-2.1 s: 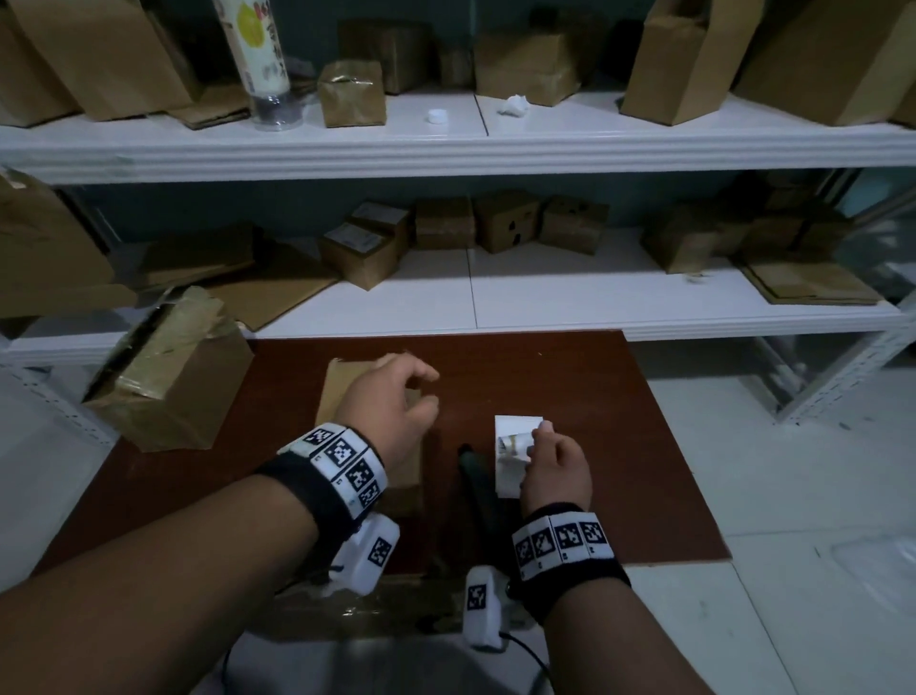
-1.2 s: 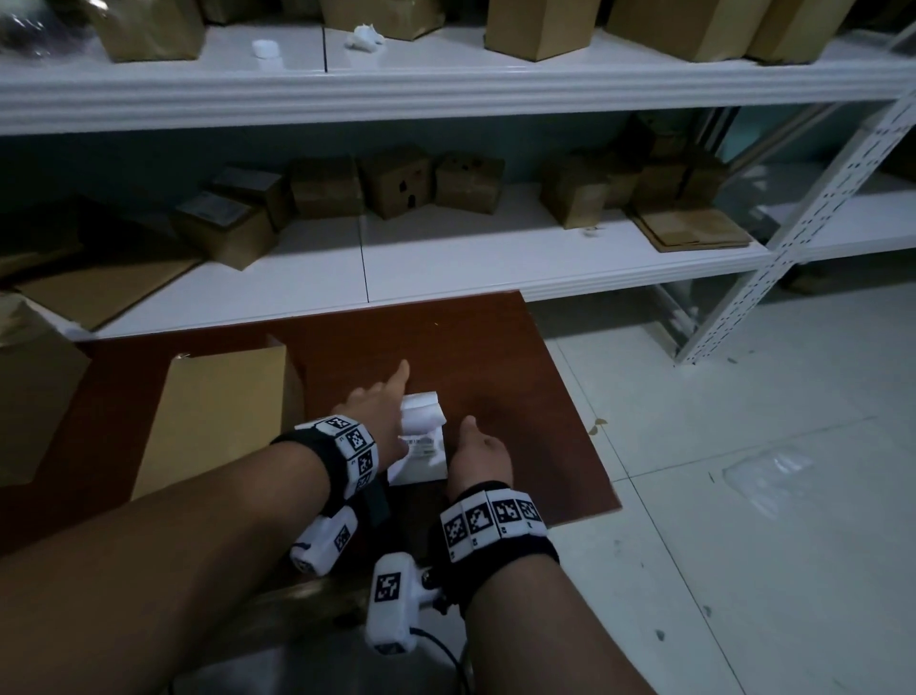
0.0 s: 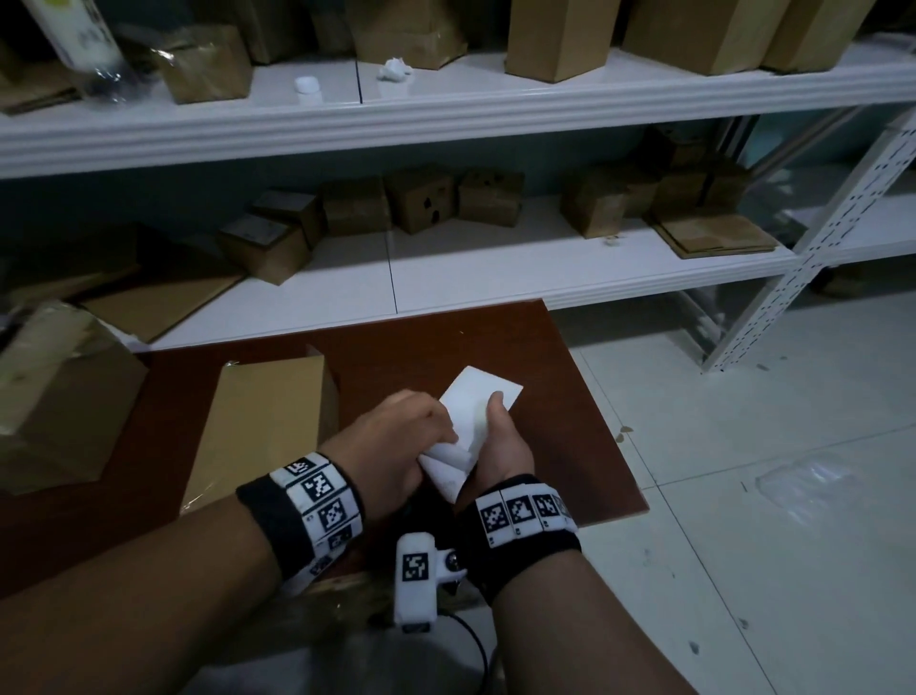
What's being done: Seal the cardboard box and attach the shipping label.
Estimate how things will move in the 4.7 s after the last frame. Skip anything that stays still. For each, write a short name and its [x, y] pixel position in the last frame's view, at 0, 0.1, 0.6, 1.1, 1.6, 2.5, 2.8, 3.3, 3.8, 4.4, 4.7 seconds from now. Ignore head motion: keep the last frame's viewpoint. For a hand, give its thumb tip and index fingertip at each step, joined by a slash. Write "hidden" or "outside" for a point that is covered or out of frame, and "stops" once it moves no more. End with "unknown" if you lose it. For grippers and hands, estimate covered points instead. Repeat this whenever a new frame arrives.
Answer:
strip of white labels: [467, 427] [463, 424] [443, 421] [436, 423] [444, 426] [467, 431] [473, 426] [467, 420] [452, 427] [462, 400] [463, 395]
left hand: [415, 457]/[455, 443] [411, 471]/[450, 442] [414, 431]/[407, 430] [411, 425]/[397, 316] [392, 428]/[393, 425] [445, 460]/[479, 413] [444, 469]/[452, 453] [437, 489]/[445, 458] [409, 437]/[396, 421] [435, 417]/[414, 421] [427, 418]/[416, 426]
right hand: [488, 386]/[439, 408] [484, 396]/[430, 416] [483, 381]/[431, 422] [444, 392]/[409, 416] [467, 386]/[424, 411] [502, 389]/[440, 388] [496, 390]/[431, 390] [481, 396]/[415, 406] [498, 390]/[449, 390] [483, 387]/[447, 406] [469, 392]/[446, 400]

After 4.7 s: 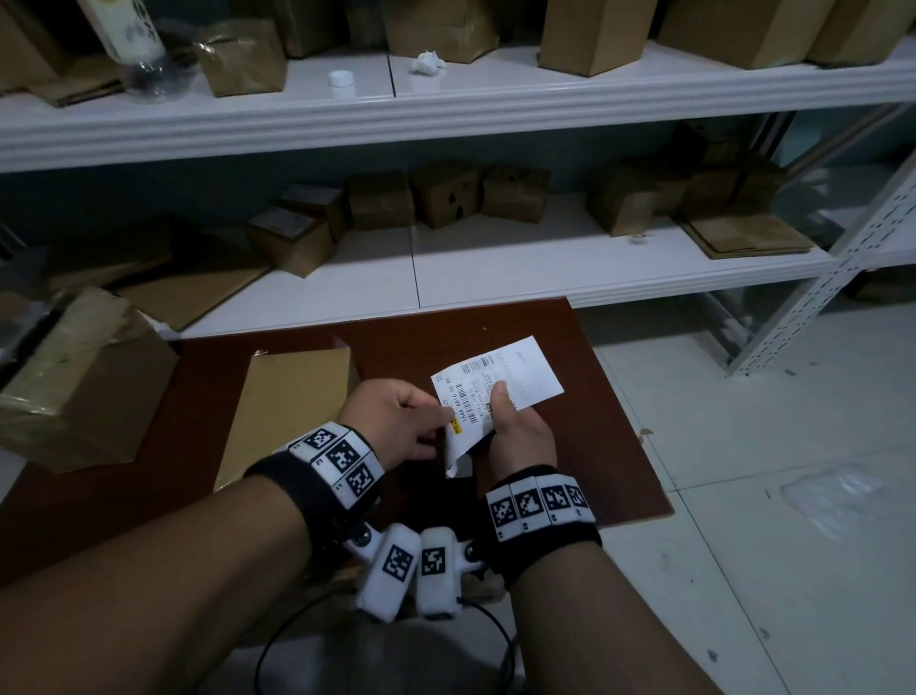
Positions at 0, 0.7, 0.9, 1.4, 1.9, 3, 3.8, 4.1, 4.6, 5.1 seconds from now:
strip of white labels: [490, 391] [487, 405] [487, 409] [484, 416] [508, 430] [492, 398] stops
single shipping label: hidden hidden hidden [369, 385] [307, 375] [278, 397] [244, 384] [247, 386] [265, 404] [266, 409]
left hand: [455, 412]/[444, 420] [419, 413]/[414, 423] [403, 407]/[399, 413] [324, 376]/[336, 367] [271, 372]/[277, 366] [240, 438]/[249, 427] [212, 413]/[200, 391] [223, 409]/[182, 388] [244, 425]/[201, 406] [248, 430]/[205, 414]
right hand: [496, 388]/[473, 395] [501, 396]/[483, 407] [512, 404]/[495, 415] [542, 425]/[531, 434] [548, 432]/[529, 441] [344, 356]/[296, 401] [284, 408]/[272, 414] [276, 410]/[288, 422] [287, 428]/[321, 416] [286, 434]/[314, 427]

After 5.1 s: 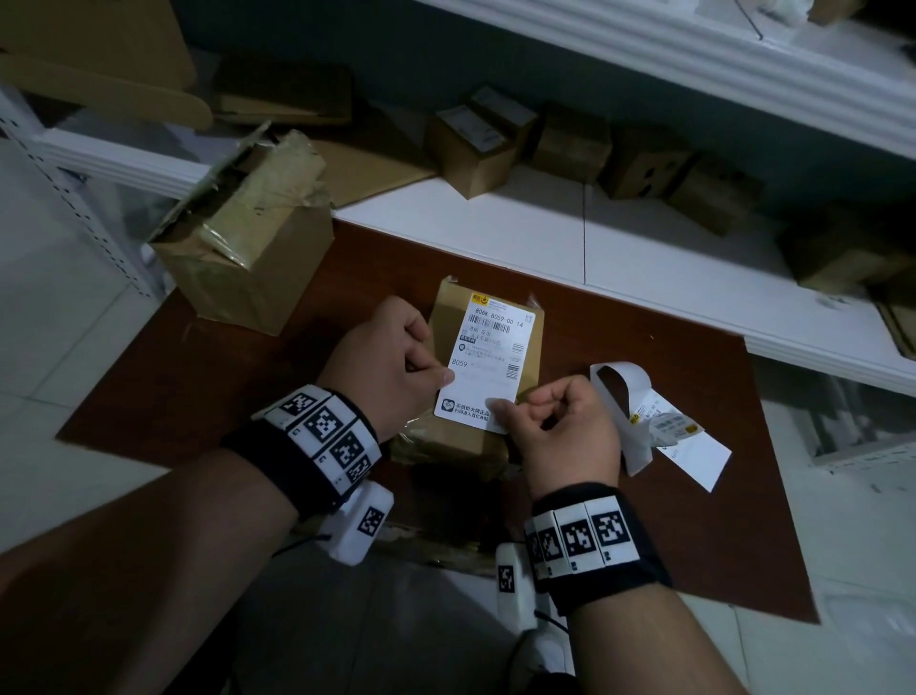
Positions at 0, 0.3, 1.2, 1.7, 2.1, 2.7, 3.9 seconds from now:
small taped cardboard box: [472, 384] [472, 384] [470, 379] [471, 379] [472, 377] [465, 408] [468, 407]
single shipping label: [485, 363] [484, 365] [483, 366] [481, 370] [480, 370] [470, 405] [471, 407]
left hand: [453, 374]/[424, 342] [449, 379]/[421, 352] [472, 417]/[435, 348] [470, 410]/[439, 359] [469, 414]/[436, 364] [458, 376]/[451, 356] [466, 397]/[474, 336]
right hand: [496, 398]/[532, 405] [493, 400]/[529, 409] [492, 401]/[526, 404] [498, 394]/[517, 376] [502, 408]/[514, 376] [487, 400]/[509, 377] [479, 411]/[509, 354]

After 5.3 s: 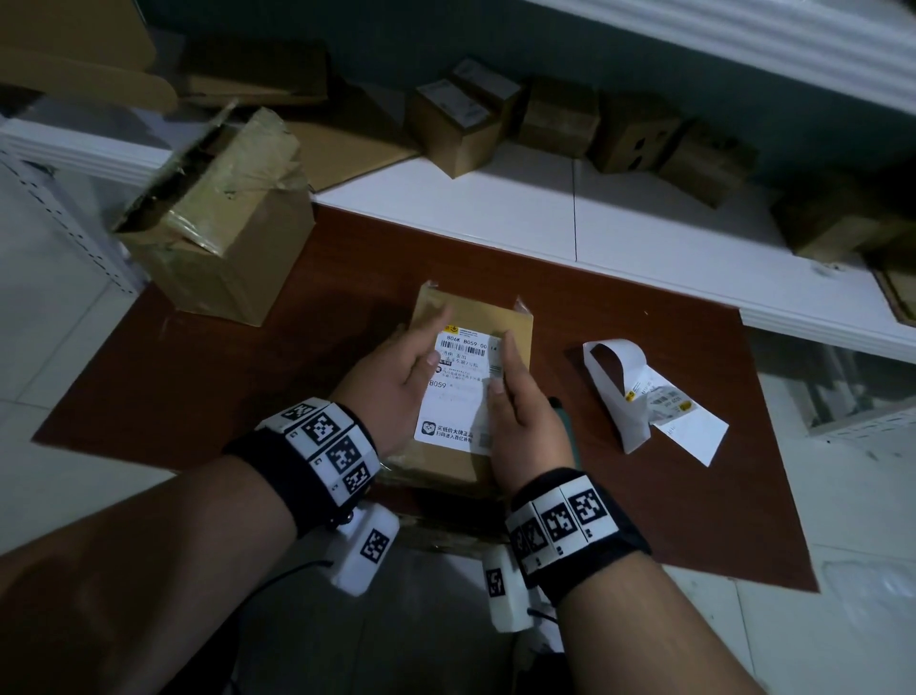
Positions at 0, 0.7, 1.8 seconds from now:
small taped cardboard box: [459, 390] [459, 390] [450, 374]
single shipping label: [461, 390] [462, 386] [505, 362]
left hand: [439, 349]/[452, 294] [448, 351]/[399, 292] [407, 340]/[415, 307]
right hand: [488, 376]/[510, 326] [446, 395]/[518, 330] [484, 373]/[489, 350]

